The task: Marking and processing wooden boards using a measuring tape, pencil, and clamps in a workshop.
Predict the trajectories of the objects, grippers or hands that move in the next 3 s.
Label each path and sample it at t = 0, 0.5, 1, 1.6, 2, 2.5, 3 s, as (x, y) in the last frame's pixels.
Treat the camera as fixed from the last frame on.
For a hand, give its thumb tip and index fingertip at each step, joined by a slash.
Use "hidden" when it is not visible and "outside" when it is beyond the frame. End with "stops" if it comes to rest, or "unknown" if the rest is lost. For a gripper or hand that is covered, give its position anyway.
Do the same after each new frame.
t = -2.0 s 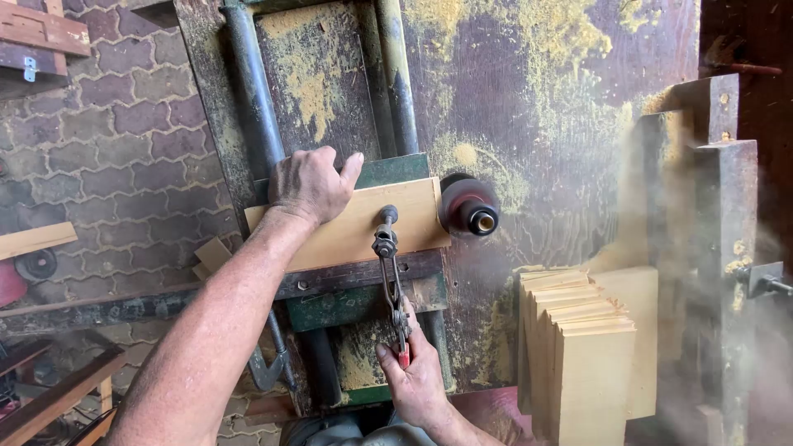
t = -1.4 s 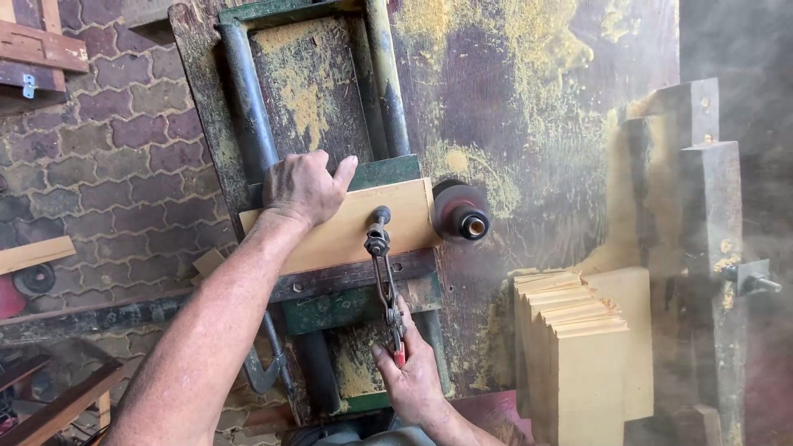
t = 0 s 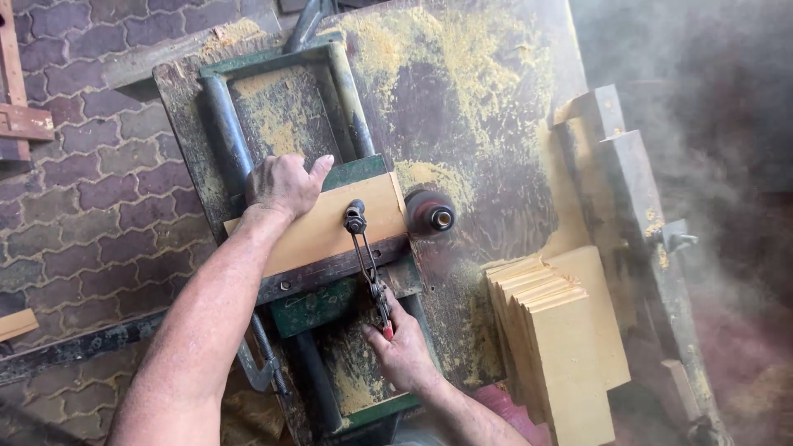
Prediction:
light wooden board: (320, 227) (312, 182) (321, 179) (310, 153) (313, 170) (277, 145) (180, 291)
green sliding carriage with long fence bar: (330, 260) (323, 219) (333, 217) (326, 190) stops
red-handled toggle clamp: (374, 275) (359, 240) (366, 234) (365, 204) (353, 222) (348, 228) (376, 211)
left hand: (331, 158)/(304, 176) (315, 149)/(296, 144) (319, 154)/(292, 141) (319, 161)/(289, 145) (322, 143)/(280, 119) (280, 159)/(240, 132) (157, 346)/(177, 302)
right hand: (364, 328)/(371, 281) (360, 307)/(375, 285) (369, 293)/(373, 275) (372, 269)/(380, 265) (372, 282)/(380, 293) (353, 282)/(364, 300) (362, 268)/(381, 276)

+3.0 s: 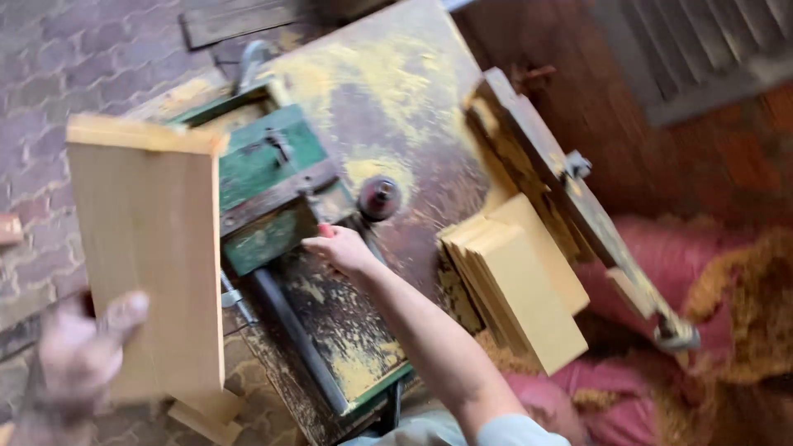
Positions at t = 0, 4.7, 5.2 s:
left hand: (138, 299)/(150, 277) outside outside

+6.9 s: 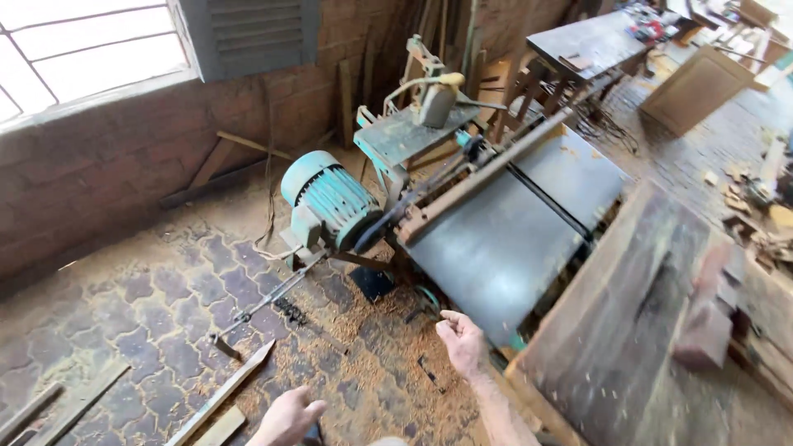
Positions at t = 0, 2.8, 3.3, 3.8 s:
right hand: (442, 323)/(443, 311) outside outside outside

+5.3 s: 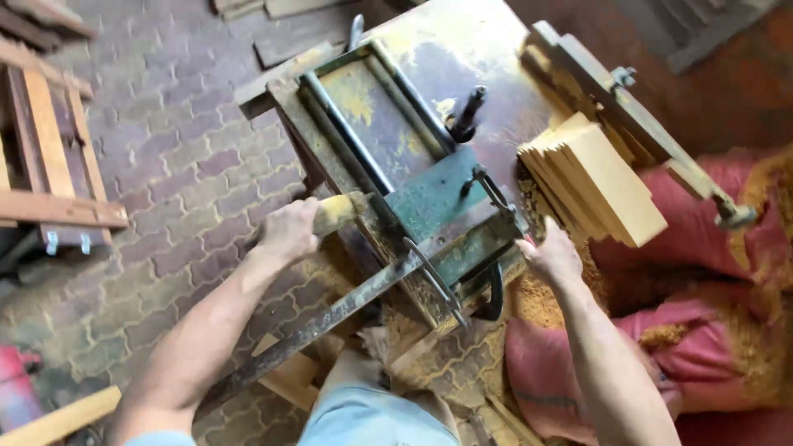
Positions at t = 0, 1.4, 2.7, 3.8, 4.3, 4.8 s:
green sliding carriage with long fence bar: (449, 223) (462, 191) (442, 218) (382, 145) stops
red-handled toggle clamp: (502, 208) (507, 225) (494, 216) (461, 137) stops
dirty plastic oil bottle: (325, 216) (404, 148) (357, 164) (464, 241) (472, 261) (429, 282)
left hand: (313, 237)/(313, 212) (407, 147)/(406, 144) (368, 176)/(341, 157) (472, 229)/(450, 221) (482, 249)/(461, 236) (435, 271)/(408, 273)
right hand: (518, 246)/(542, 230) (518, 264)/(522, 254) (496, 265)/(497, 241) (579, 324)/(578, 317) (553, 347)/(552, 342) (550, 343)/(548, 338)

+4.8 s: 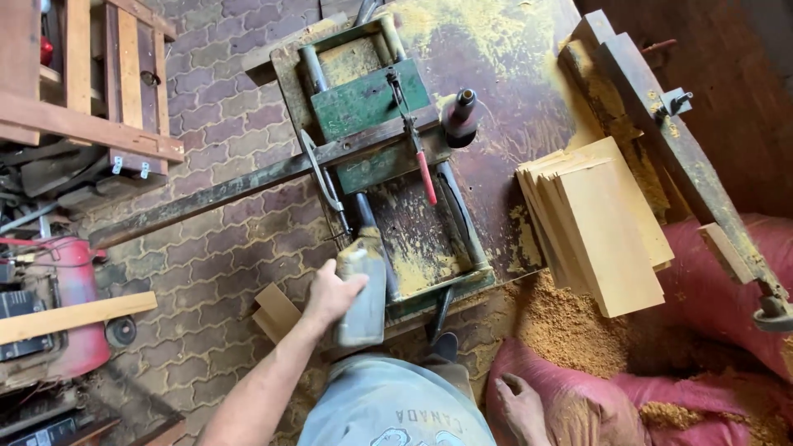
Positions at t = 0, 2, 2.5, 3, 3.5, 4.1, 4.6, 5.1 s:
green sliding carriage with long fence bar: (374, 130) (374, 130) (374, 130) (374, 130) (378, 141) (391, 161) (391, 218) (395, 240)
red-handled toggle clamp: (411, 134) (411, 134) (411, 134) (411, 134) (406, 140) (417, 149) (438, 225) (445, 252)
dirty plastic oil bottle: (361, 287) (331, 251) (323, 253) hidden hidden hidden hidden hidden
left hand: (366, 278)/(345, 272) (336, 254)/(329, 254) (331, 258)/(324, 262) (317, 308)/(318, 307) (285, 241)/(281, 238) (285, 167)/(286, 193) (300, 247)/(295, 261) (309, 271)/(302, 271)

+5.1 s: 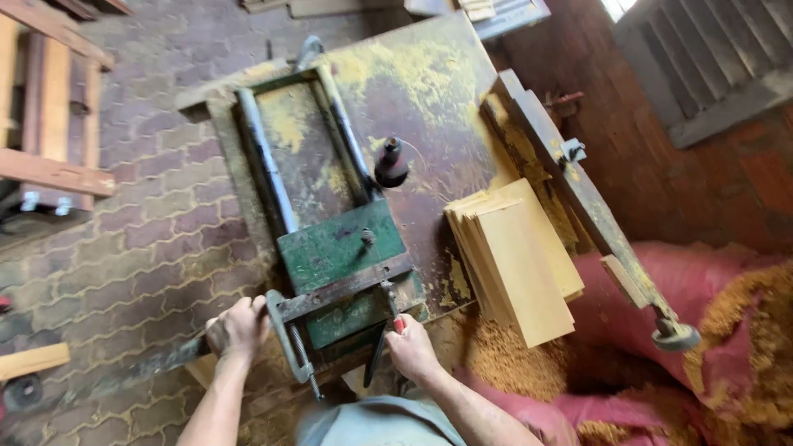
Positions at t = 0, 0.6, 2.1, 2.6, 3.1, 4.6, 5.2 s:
red-handled toggle clamp: (387, 285) (388, 293) (388, 293) (388, 293) (388, 293) (401, 292) (396, 284)
small bunch of wooden boards: (551, 238) (551, 238) (520, 229) (554, 228) (557, 220) (546, 233) (546, 233)
light wooden board: hidden hidden hidden hidden hidden (286, 347) (358, 241)
left hand: (268, 312)/(262, 313) (260, 306)/(242, 334) unknown
right hand: (391, 335)/(394, 332) (512, 295)/(541, 274) (525, 269)/(508, 268) (562, 269)/(577, 265) (559, 259)/(616, 257) (413, 358)/(419, 317) (418, 316)/(412, 300)

